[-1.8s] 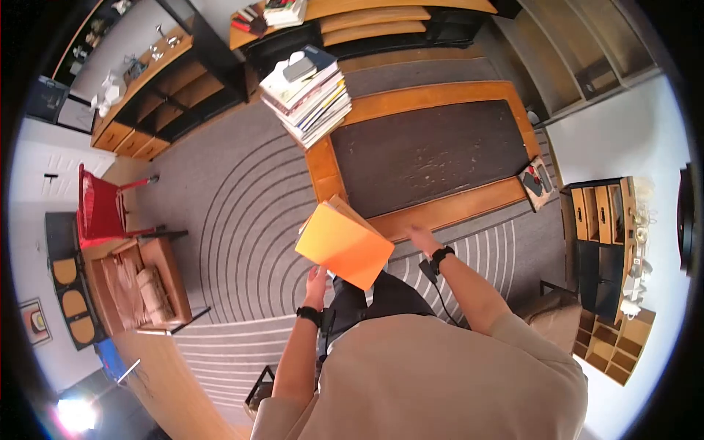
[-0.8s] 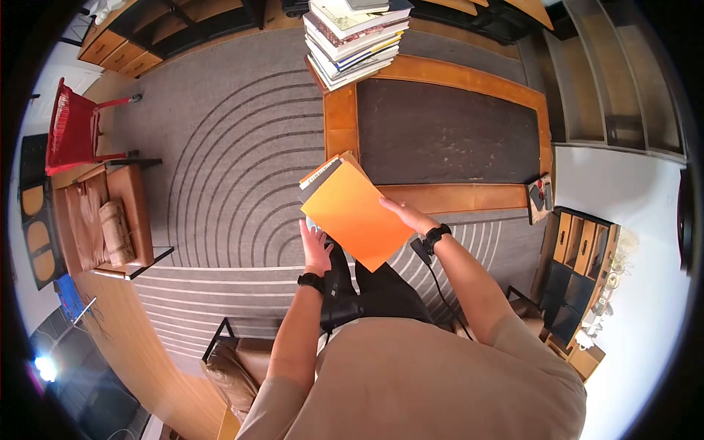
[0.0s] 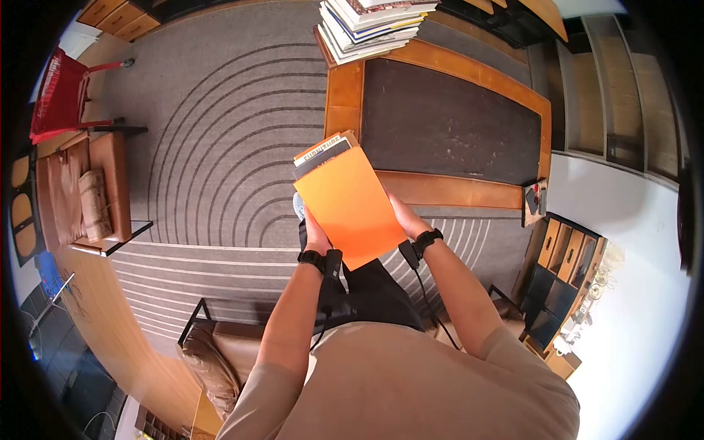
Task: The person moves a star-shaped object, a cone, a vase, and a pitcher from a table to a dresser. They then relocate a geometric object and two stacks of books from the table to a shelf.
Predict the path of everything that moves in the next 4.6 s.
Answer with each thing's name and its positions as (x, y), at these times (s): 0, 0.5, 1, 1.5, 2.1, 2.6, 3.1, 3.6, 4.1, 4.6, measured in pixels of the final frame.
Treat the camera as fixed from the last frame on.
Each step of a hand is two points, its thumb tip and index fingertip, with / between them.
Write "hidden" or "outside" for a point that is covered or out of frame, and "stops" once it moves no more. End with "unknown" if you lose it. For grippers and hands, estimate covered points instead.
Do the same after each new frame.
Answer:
stack of books with orange top cover: (349, 206) (319, 224) (272, 294) (207, 341) (121, 342) (49, 214) hidden hidden hidden hidden
left hand: (307, 200)/(329, 195) (269, 224)/(297, 212) (216, 309)/(248, 277) (154, 370)/(173, 332) (119, 385)/(91, 337) (32, 274)/(23, 229) unknown
right hand: (384, 188)/(370, 191) (364, 214)/(361, 205) (313, 324)/(308, 259) (239, 369)/(226, 331) (137, 370)/(128, 339) (53, 214)/(62, 184) unknown

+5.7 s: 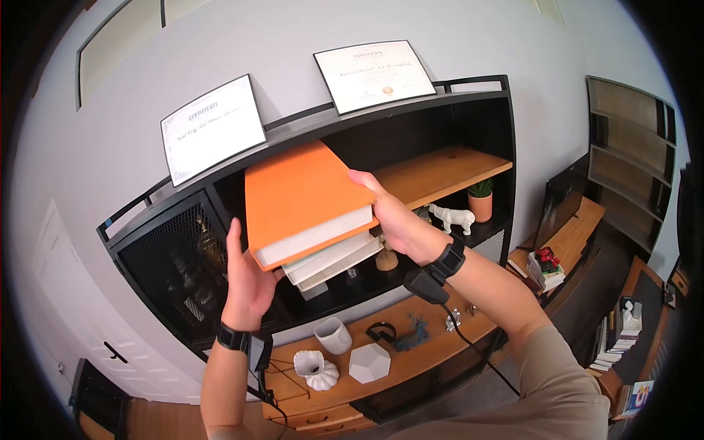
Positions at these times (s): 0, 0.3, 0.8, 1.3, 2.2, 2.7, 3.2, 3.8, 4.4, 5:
stack of books with orange top cover: (312, 214) (294, 217) (288, 219) (280, 207) (280, 206) (280, 206) (280, 206) (280, 206) hidden hidden
left hand: (236, 223)/(278, 218) (237, 244)/(263, 223) (281, 269)/(234, 246) (281, 251)/(243, 227) (352, 418)/(350, 407) (383, 439)/(380, 434) outside outside (563, 402)/(558, 405) (596, 414)/(590, 418)
right hand: (353, 172)/(334, 189) (322, 156)/(308, 183) (331, 218)/(342, 193) (298, 214)/(321, 190) (385, 314)/(389, 295) outside outside unknown

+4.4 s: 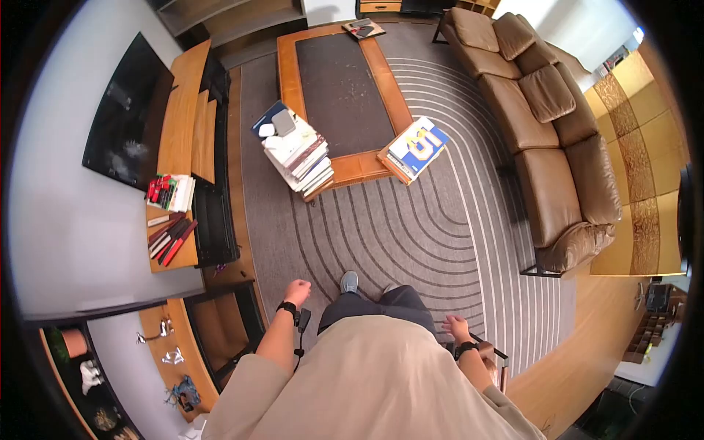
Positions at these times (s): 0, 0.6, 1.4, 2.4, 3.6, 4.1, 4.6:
left hand: (308, 284)/(309, 288) (364, 247)/(363, 253) (400, 192)/(402, 197) (457, 170)/(458, 177) (418, 175)/(417, 169) (416, 177)/(416, 171) (410, 171)/(409, 164)
right hand: (448, 317)/(446, 318) (488, 280)/(484, 283) (507, 165)/(506, 167) (439, 95)/(440, 97) (406, 129)/(406, 129) (411, 132)/(409, 131) (406, 119)/(408, 121)

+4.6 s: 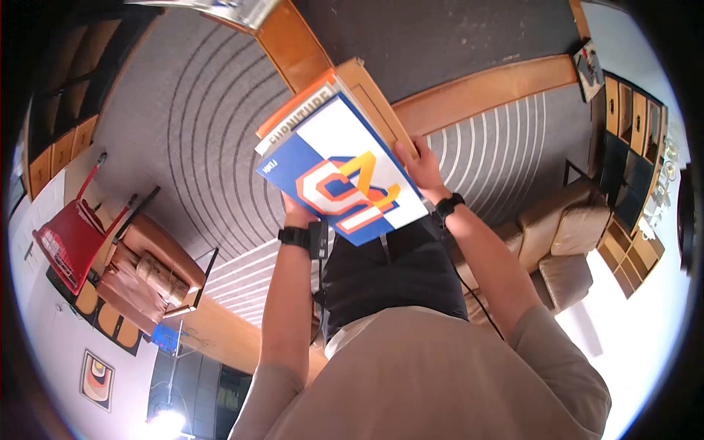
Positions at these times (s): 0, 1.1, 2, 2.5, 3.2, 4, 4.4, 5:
stack of books with blue and white top cover: (343, 163) (354, 321) (274, 410) (194, 417) (41, 307) hidden hidden hidden
left hand: (284, 169)/(309, 159) (277, 346)/(295, 324) (257, 419)/(255, 401) (203, 428)/(185, 400) (69, 341)/(62, 311) unknown
right hand: (398, 144)/(402, 145) (435, 261)/(427, 256) (340, 375)/(333, 362) (257, 396)/(245, 376) (44, 285)/(51, 268) unknown

